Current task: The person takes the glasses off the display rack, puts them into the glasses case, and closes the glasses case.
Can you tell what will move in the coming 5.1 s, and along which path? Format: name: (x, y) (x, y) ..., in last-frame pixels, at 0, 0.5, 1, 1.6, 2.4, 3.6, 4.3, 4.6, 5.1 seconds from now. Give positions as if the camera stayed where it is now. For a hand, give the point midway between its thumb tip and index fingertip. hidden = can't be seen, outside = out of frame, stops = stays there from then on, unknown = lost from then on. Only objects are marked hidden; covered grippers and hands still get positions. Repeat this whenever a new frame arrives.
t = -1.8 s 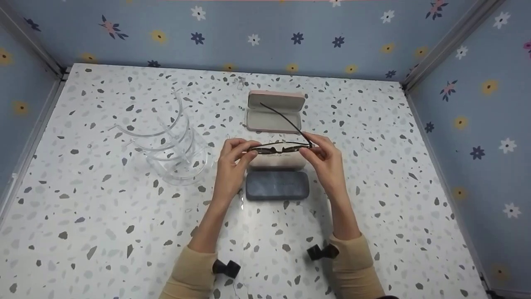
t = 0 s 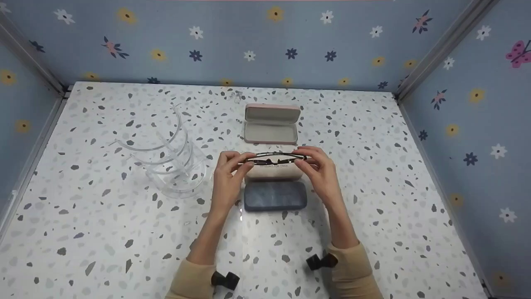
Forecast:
black sunglasses: hidden (273, 160) (274, 160) (279, 151) (276, 132) (271, 129) stops

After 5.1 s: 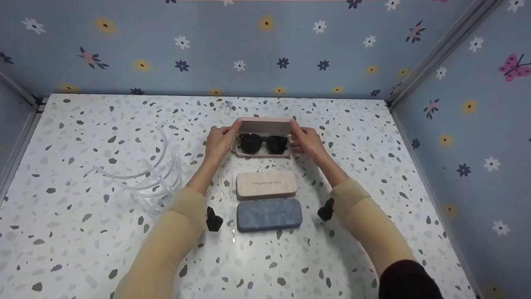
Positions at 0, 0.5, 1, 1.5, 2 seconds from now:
left hand: (232, 122) (232, 121) (231, 124) (233, 130) (234, 134)

